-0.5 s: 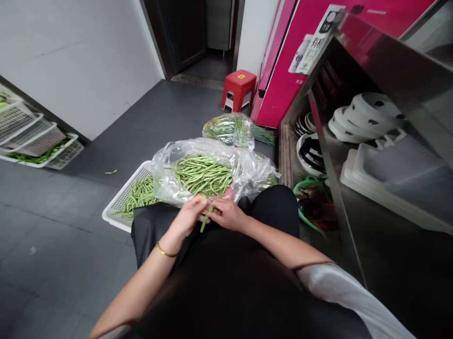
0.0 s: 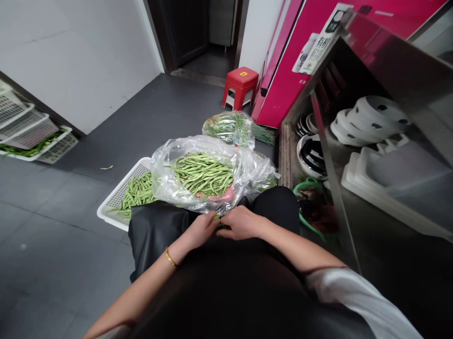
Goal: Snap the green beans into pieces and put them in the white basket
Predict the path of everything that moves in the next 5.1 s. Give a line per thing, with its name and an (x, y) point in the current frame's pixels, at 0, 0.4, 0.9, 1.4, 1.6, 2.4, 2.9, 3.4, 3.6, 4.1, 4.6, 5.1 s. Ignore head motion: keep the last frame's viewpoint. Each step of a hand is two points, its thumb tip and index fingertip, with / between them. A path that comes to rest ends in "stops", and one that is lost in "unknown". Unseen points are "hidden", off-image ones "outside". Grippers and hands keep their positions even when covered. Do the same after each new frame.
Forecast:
bunch of snapped green beans: hidden (196, 214) (199, 221) (198, 222) (198, 224) (200, 222) (198, 222) (193, 218) (203, 217) (198, 224) (198, 222) (193, 223)
long green bean: hidden hidden (211, 197) (211, 203) (213, 203) (207, 217) hidden hidden hidden hidden hidden hidden
long green bean: hidden hidden hidden hidden hidden hidden hidden hidden (210, 184) (200, 197) (217, 199) (217, 197)
left hand: (222, 219)/(215, 225) (197, 198)/(203, 205) (208, 199)/(209, 204) (215, 211)/(216, 208) (214, 211)/(217, 214) (209, 203)/(206, 207) (210, 214)/(212, 214) (201, 198)/(202, 204) (213, 200)/(210, 204) (209, 206)/(210, 207) (204, 206)/(205, 210) (204, 215)/(208, 218)
right hand: (219, 230)/(226, 230) (216, 218)/(220, 214) (209, 217)/(204, 214) (215, 215)/(217, 211) (218, 188)/(216, 196) (205, 213)/(210, 214) (214, 234)/(224, 235) (201, 200)/(203, 201) (214, 230)/(214, 228) (217, 237)/(212, 233) (221, 200)/(219, 200) (223, 197)/(219, 202)

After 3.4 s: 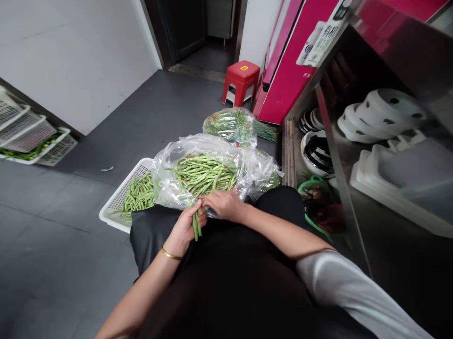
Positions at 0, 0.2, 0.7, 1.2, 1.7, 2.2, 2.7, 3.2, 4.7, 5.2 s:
bunch of snapped green beans: (196, 223) (206, 222) (202, 230) (202, 228) (197, 233) (198, 236) (202, 230) (207, 227) (202, 226) (207, 229)
long green bean: hidden (213, 188) (203, 202) (222, 204) (222, 203) (218, 208) (223, 210) (222, 211) hidden hidden
left hand: (204, 203)/(206, 208) (217, 205)/(214, 208) (213, 212)/(214, 212) (208, 211)/(209, 215) (209, 223)/(214, 226) (212, 223)/(215, 226) (209, 208)/(210, 211) (216, 209)/(210, 207) (210, 208)/(212, 209) (221, 219)/(219, 217)
right hand: (204, 205)/(206, 205) (219, 237)/(219, 234) (222, 244)/(217, 240) (225, 205)/(224, 205) (229, 204)/(224, 208) (227, 233)/(218, 220) (235, 209)/(228, 215) (216, 221)/(218, 221) (209, 182)/(209, 182) (231, 244)/(223, 236)

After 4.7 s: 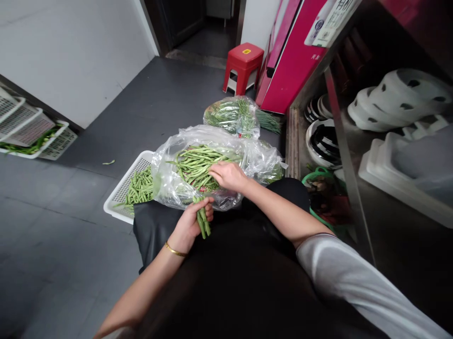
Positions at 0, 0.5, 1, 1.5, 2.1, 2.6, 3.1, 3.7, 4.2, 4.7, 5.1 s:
bunch of snapped green beans: (202, 218) (208, 221) (201, 215) (207, 214) (205, 219) (209, 209) (205, 217) (187, 190) (192, 199) (198, 198) (205, 212)
long green bean: hidden hidden hidden hidden hidden hidden hidden hidden (224, 159) (201, 182) (212, 188)
left hand: (210, 200)/(212, 200) (222, 211)/(220, 208) (214, 205)/(209, 207) (218, 216)/(215, 214) (215, 211)/(214, 206) (217, 192)/(214, 196) (218, 214)/(217, 212) (199, 181)/(194, 183) (205, 189)/(203, 188) (210, 191)/(205, 185) (216, 203)/(217, 198)
right hand: (210, 173)/(209, 173) (233, 236)/(224, 228) (219, 206)/(220, 203) (224, 209)/(228, 203) (227, 172)/(226, 165) (217, 203)/(213, 202) (219, 188)/(220, 193) (232, 168)/(230, 171) (220, 170)/(225, 174) (214, 201)/(224, 209) (220, 190)/(219, 191)

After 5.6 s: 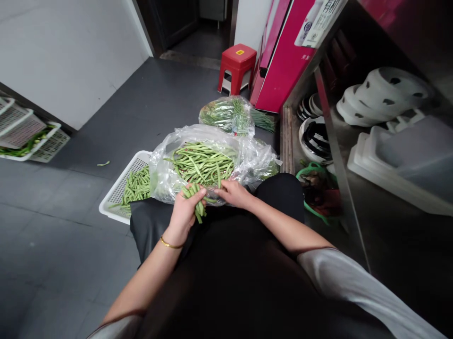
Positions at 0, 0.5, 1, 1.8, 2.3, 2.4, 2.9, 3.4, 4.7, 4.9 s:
bunch of snapped green beans: (196, 202) (206, 210) (193, 205) (205, 207) (199, 203) (203, 203) (202, 210) hidden hidden hidden
long green bean: hidden hidden (199, 172) (217, 190) (212, 203) (212, 206) (210, 222) hidden hidden hidden
long green bean: hidden hidden hidden hidden hidden hidden hidden hidden (216, 198) (209, 213)
left hand: (211, 193)/(206, 192) (219, 213)/(215, 210) (199, 195)/(199, 191) (218, 203)/(216, 197) (209, 195)/(205, 190) (215, 200)/(212, 194) (217, 211)/(212, 205) unknown
right hand: (215, 192)/(218, 194) (219, 203)/(219, 203) (207, 181)/(217, 183) (216, 202)/(215, 202) (207, 210)/(213, 214) (206, 214)/(211, 220) (214, 209)/(219, 213) (212, 181)/(213, 179) (220, 195)/(215, 191) (209, 217)/(207, 214)

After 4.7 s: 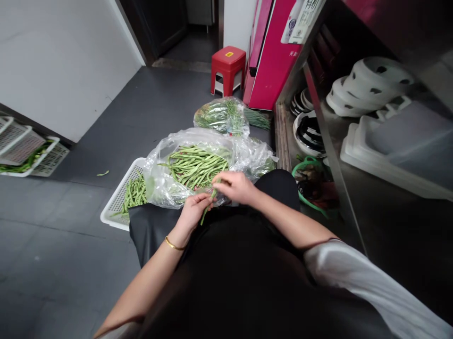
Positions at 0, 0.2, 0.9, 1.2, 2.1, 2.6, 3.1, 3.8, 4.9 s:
long green bean: (211, 198) (205, 213) (210, 210) hidden hidden hidden hidden hidden hidden
bunch of snapped green beans: hidden hidden hidden (193, 198) (191, 195) (198, 202) (195, 203) (206, 217) (198, 199)
long green bean: hidden hidden hidden hidden (208, 184) (213, 194) (210, 197) (214, 223) hidden
left hand: (214, 198)/(215, 200) (208, 193)/(208, 197) (207, 206)/(209, 212) (205, 203)/(202, 205) (207, 194)/(213, 190) (210, 198)/(215, 205) (199, 189)/(198, 193) (216, 231)/(214, 224) (213, 196)/(207, 196)
right hand: (214, 194)/(210, 191) (204, 217)/(203, 214) (212, 207)/(222, 223) (202, 166)/(205, 160) (220, 212)/(218, 207) (220, 174)/(223, 179) (204, 209)/(210, 209) (221, 230)/(228, 234) (223, 220)/(223, 220)

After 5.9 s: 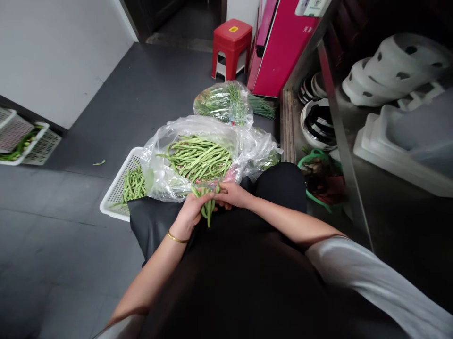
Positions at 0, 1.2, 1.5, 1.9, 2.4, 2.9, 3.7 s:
bunch of snapped green beans: (206, 203) (198, 205) (210, 199) (194, 192) (202, 201) (194, 195) (207, 210)
long green bean: hidden (209, 159) (212, 179) (185, 175) (216, 182) (216, 191) (220, 199)
left hand: (213, 193)/(211, 194) (206, 193)/(209, 191) (218, 186)/(217, 183) (206, 185)/(200, 180) (218, 198)/(219, 192) (197, 185)/(197, 189) (220, 207)/(217, 201)
right hand: (213, 197)/(214, 195) (216, 161)/(216, 158) (222, 203)/(218, 201) (217, 204)/(226, 208) (225, 220)/(224, 214) (220, 181)/(223, 183) (220, 194)/(223, 199)

